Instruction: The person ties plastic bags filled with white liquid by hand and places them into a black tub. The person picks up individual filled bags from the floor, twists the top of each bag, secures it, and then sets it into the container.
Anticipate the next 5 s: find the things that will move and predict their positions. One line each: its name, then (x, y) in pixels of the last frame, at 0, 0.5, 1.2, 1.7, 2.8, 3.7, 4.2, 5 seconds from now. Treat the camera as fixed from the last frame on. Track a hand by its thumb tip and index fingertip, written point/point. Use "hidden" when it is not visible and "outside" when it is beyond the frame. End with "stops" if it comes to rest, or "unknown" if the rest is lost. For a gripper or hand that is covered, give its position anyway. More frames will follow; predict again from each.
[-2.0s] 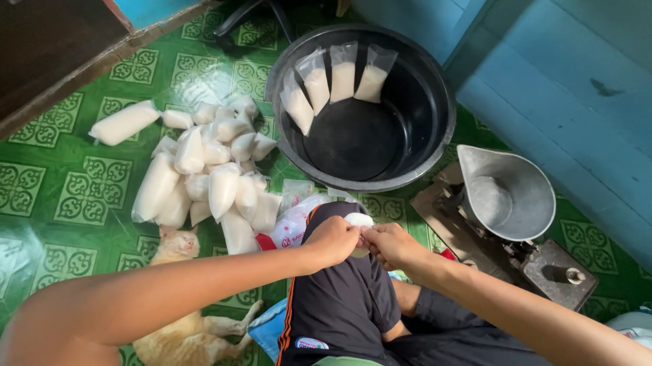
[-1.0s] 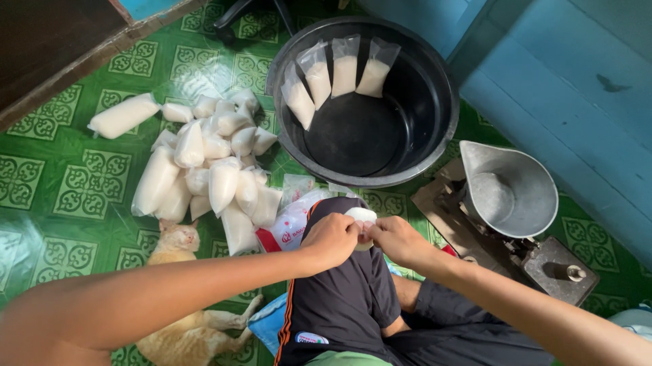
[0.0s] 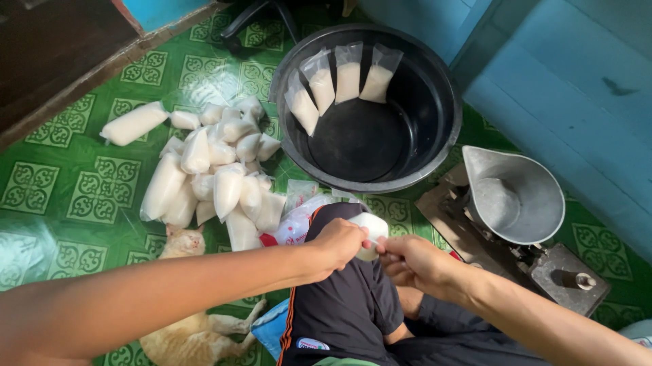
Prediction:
clear plastic bag with white filling: (369, 234) (392, 223) (597, 295) (434, 270) (391, 221) (494, 294) (367, 194) (347, 223)
left hand: (368, 237)/(364, 246) (389, 207)/(383, 214) (565, 324)/(542, 325) (401, 255)/(400, 261) (395, 210)/(384, 222) (422, 257)/(421, 247) (350, 186)/(334, 194) (354, 223)/(326, 229)
right hand: (380, 246)/(381, 254) (399, 231)/(407, 233) (457, 270)/(450, 275) (462, 258)/(456, 246) (417, 211)/(420, 227) (434, 246)/(414, 253) (381, 193)/(395, 194) (359, 214)/(359, 228)

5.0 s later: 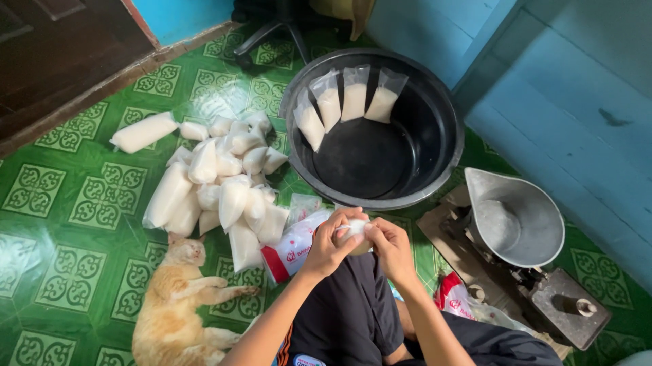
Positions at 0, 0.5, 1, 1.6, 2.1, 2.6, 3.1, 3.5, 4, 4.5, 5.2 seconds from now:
left hand: (363, 235)/(335, 241) (359, 230)/(343, 239) (350, 220)/(341, 241) (354, 224)/(350, 225) (356, 226)/(354, 227) (358, 224)/(354, 219) (359, 224)/(352, 229) (355, 227)/(357, 207) (361, 226)/(350, 227) (338, 216)/(337, 222) (347, 228)/(342, 237)
right hand: (365, 228)/(365, 241) (368, 228)/(367, 239) (370, 224)/(373, 243) (365, 226)/(357, 221) (358, 223)/(355, 220) (359, 225)/(356, 229) (363, 237)/(364, 238) (360, 230)/(362, 237) (366, 228)/(361, 236) (384, 240)/(374, 239) (368, 241)/(366, 241)

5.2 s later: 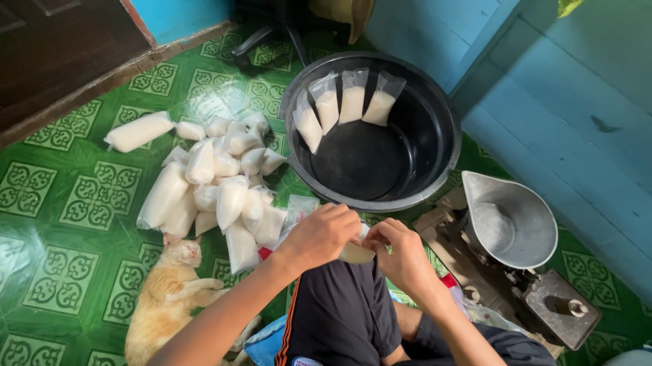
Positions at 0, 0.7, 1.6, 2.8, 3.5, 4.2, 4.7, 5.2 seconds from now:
left hand: (350, 229)/(345, 239) (351, 241)/(335, 251) (357, 239)/(347, 252) (345, 234)/(353, 236) (361, 236)/(359, 233) (366, 245)/(369, 221) (360, 235)/(356, 211) (357, 242)/(357, 218)
right hand: (371, 243)/(369, 242) (370, 243)/(372, 246) (368, 244)/(375, 247) (369, 234)/(367, 248) (368, 237)/(366, 231) (368, 236)/(364, 228) (377, 238)/(364, 240) (365, 242)/(361, 244)

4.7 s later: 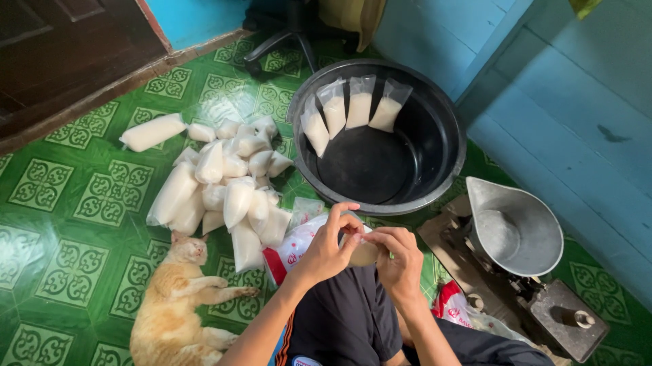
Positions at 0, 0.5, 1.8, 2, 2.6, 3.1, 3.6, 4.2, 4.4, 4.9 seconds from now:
clear plastic bag with white filling: (363, 249) (363, 249) (360, 247) (359, 246) (370, 246) (364, 248) (363, 248) (403, 240) (435, 222) (407, 275)
left hand: (362, 232)/(359, 209) (359, 240)/(360, 215) (338, 234)/(342, 238) (333, 233)/(340, 236) (375, 246)/(372, 237) (360, 236)/(349, 240) (378, 271)/(372, 223) (421, 303)/(390, 243) (402, 328)/(379, 226) (395, 336)/(374, 259)
right hand: (380, 237)/(366, 238) (367, 240)/(363, 241) (383, 251)/(377, 254) (383, 251)/(376, 252) (382, 250)/(382, 247) (384, 250)/(375, 250) (398, 248)/(388, 246) (435, 243)/(393, 218) (445, 245)/(445, 198) (402, 307)/(412, 244)

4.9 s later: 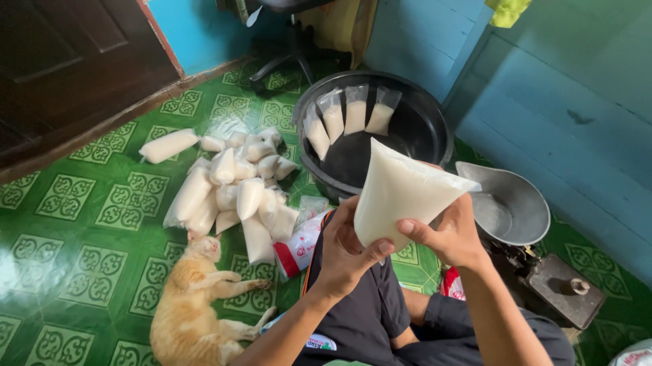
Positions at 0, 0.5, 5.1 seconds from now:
clear plastic bag with white filling: (401, 197) (357, 251) (250, 179)
left hand: (396, 247)/(375, 194) (359, 297)/(344, 246) unknown
right hand: (399, 217)/(404, 174) (351, 293)/(358, 222) (318, 132)/(319, 133)

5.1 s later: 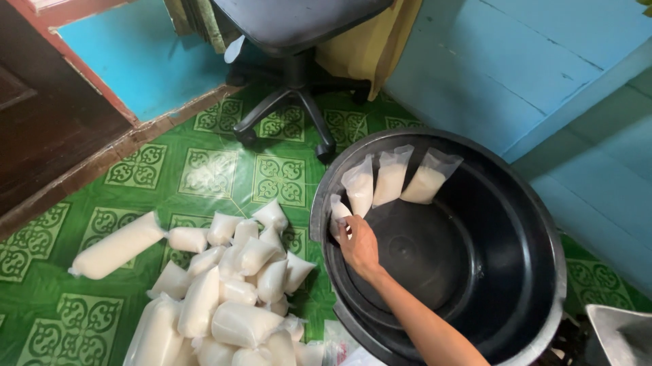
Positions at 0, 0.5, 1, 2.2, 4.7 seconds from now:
clear plastic bag with white filling: (340, 217) (374, 267) outside outside outside
right hand: (342, 226)/(344, 226) (392, 258)/(390, 255) outside outside outside

